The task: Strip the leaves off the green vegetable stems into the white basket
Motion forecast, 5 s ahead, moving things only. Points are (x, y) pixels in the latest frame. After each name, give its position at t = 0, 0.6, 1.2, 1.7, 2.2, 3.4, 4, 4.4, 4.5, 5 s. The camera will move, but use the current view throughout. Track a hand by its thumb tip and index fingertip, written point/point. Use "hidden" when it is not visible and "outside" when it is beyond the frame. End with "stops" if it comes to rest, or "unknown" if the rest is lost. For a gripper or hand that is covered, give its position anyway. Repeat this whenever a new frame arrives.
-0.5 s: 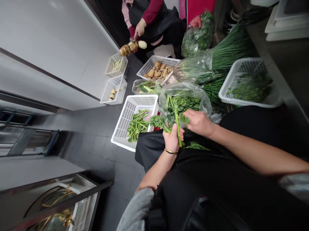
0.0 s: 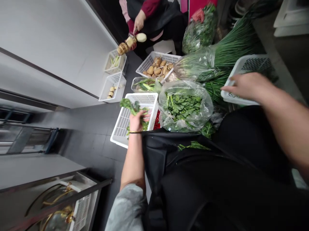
leafy green vegetable stalk: (132, 108) (167, 111) (184, 112) (174, 112) (175, 113) (188, 119) (178, 116) (182, 123) (180, 119) (182, 123)
left hand: (146, 111)/(144, 110) (171, 118)/(174, 121) (181, 123)/(185, 131) (177, 123)/(182, 131) (180, 125)/(181, 129) (186, 126)/(191, 133) (178, 122)/(181, 122) (180, 123)/(183, 126) (178, 123)/(182, 127) (177, 121)/(183, 129)
right hand: (216, 91)/(224, 87) (184, 128)/(185, 130) (185, 125)/(188, 127) (185, 125)/(194, 127) (196, 137)/(205, 137) (188, 113)/(193, 118) (181, 135)/(186, 136) (180, 120)/(183, 119) (183, 130)/(188, 131) (181, 128)/(187, 131)

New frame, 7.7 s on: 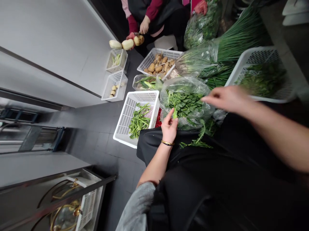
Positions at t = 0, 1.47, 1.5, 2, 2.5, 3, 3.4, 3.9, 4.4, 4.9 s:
bunch of leafy green stalks: hidden (182, 103) (182, 103) (185, 102) (192, 115) (174, 108) (173, 114) (166, 111) (166, 109) (167, 114)
left hand: (179, 119)/(173, 110) (167, 115)/(167, 112) (167, 115)/(167, 112) (168, 118)/(167, 112) (182, 121)/(182, 107) (174, 120)/(172, 116) (177, 126)/(179, 123) (171, 120)/(168, 119) (171, 120)/(166, 119) (171, 121)/(172, 120)
right hand: (203, 99)/(215, 101) (184, 97)/(185, 90) (184, 98)/(186, 91) (195, 106)/(199, 102) (182, 100)/(184, 108) (176, 114)/(179, 115) (174, 107)/(180, 113) (179, 110)/(182, 112) (179, 112)/(180, 114) (179, 113)/(179, 116)

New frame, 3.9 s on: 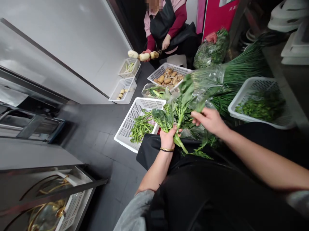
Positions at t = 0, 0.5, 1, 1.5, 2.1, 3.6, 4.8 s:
bunch of leafy green stalks: (175, 118) (175, 117) (175, 122) (180, 123) (182, 124) (180, 125) (143, 114)
left hand: (179, 127)/(175, 126) (179, 127)/(173, 126) (178, 128)/(179, 128) (185, 130)/(184, 129) (184, 134)/(187, 134) (185, 133)/(185, 134) (148, 117)/(145, 117)
right hand: (188, 119)/(190, 121) (187, 121)/(187, 123) (187, 122)/(186, 125) (184, 120)/(188, 124) (200, 123)/(203, 125) (192, 127)/(190, 127) (203, 126)/(208, 131)

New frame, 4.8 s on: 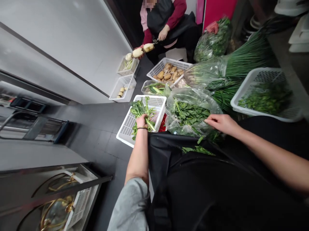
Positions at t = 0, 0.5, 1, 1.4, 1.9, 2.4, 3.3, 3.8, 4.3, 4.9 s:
bunch of leafy green stalks: (143, 112) (182, 123) (177, 120) (184, 123) (174, 118) (181, 120) (186, 120) (185, 121) (186, 122) (183, 119)
left hand: (147, 115)/(145, 115) (190, 127)/(190, 126) (182, 123)/(180, 124) (187, 124)/(186, 124) (181, 122)/(178, 123) (186, 124)/(184, 125) (191, 126)/(192, 130) (190, 126)/(189, 128) (193, 128)/(192, 129) (192, 129)/(188, 128)
right hand: (205, 122)/(209, 126) (185, 120)/(189, 123) (190, 130)/(185, 130) (191, 120)/(188, 120) (199, 134)/(202, 135) (192, 128)/(193, 132) (195, 118)/(196, 121) (194, 116)/(199, 123) (196, 108)/(203, 113) (192, 113)/(198, 118)

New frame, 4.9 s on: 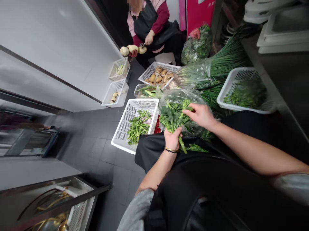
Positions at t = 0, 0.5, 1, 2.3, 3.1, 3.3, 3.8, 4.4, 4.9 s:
bunch of leafy green stalks: (175, 119) (125, 116) (177, 119) (173, 122) (166, 121) (173, 119) (174, 119) (177, 121) (172, 121)
left hand: (183, 128)/(180, 127) (136, 113)/(134, 113) (183, 128)/(186, 126) (176, 127)/(177, 126) (170, 123)/(169, 125) (177, 128)/(175, 128) (182, 127)/(177, 120) (184, 127)/(181, 120) (173, 122)/(173, 118)
right hand: (183, 113)/(189, 117) (229, 95)/(250, 90) (178, 112)/(186, 114) (184, 121)/(185, 125) (202, 136)/(207, 136) (191, 123)/(194, 124) (184, 120)/(190, 125) (182, 112)/(188, 116) unknown

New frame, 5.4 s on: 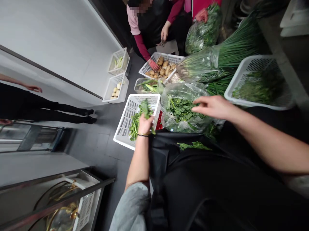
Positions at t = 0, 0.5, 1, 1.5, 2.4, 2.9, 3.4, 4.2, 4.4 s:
bunch of leafy green stalks: (146, 112) (176, 109) (177, 113) (179, 119) (174, 119) (170, 119) (179, 123) (175, 120) (179, 123)
left hand: (155, 117)/(150, 116) (176, 119)/(175, 120) (183, 124)/(178, 125) (176, 120)/(183, 126) (174, 121)/(180, 128) (170, 120)/(176, 123) (179, 123)/(181, 128) (173, 122)/(180, 131) (176, 123)/(182, 134)
right hand: (191, 110)/(192, 105) (182, 117)/(182, 114) (180, 125)/(183, 126) (176, 119)/(180, 122) (184, 120)/(188, 126) (205, 131)/(205, 130) (180, 130)/(185, 132) (187, 121)/(189, 124) (180, 120)/(186, 123)

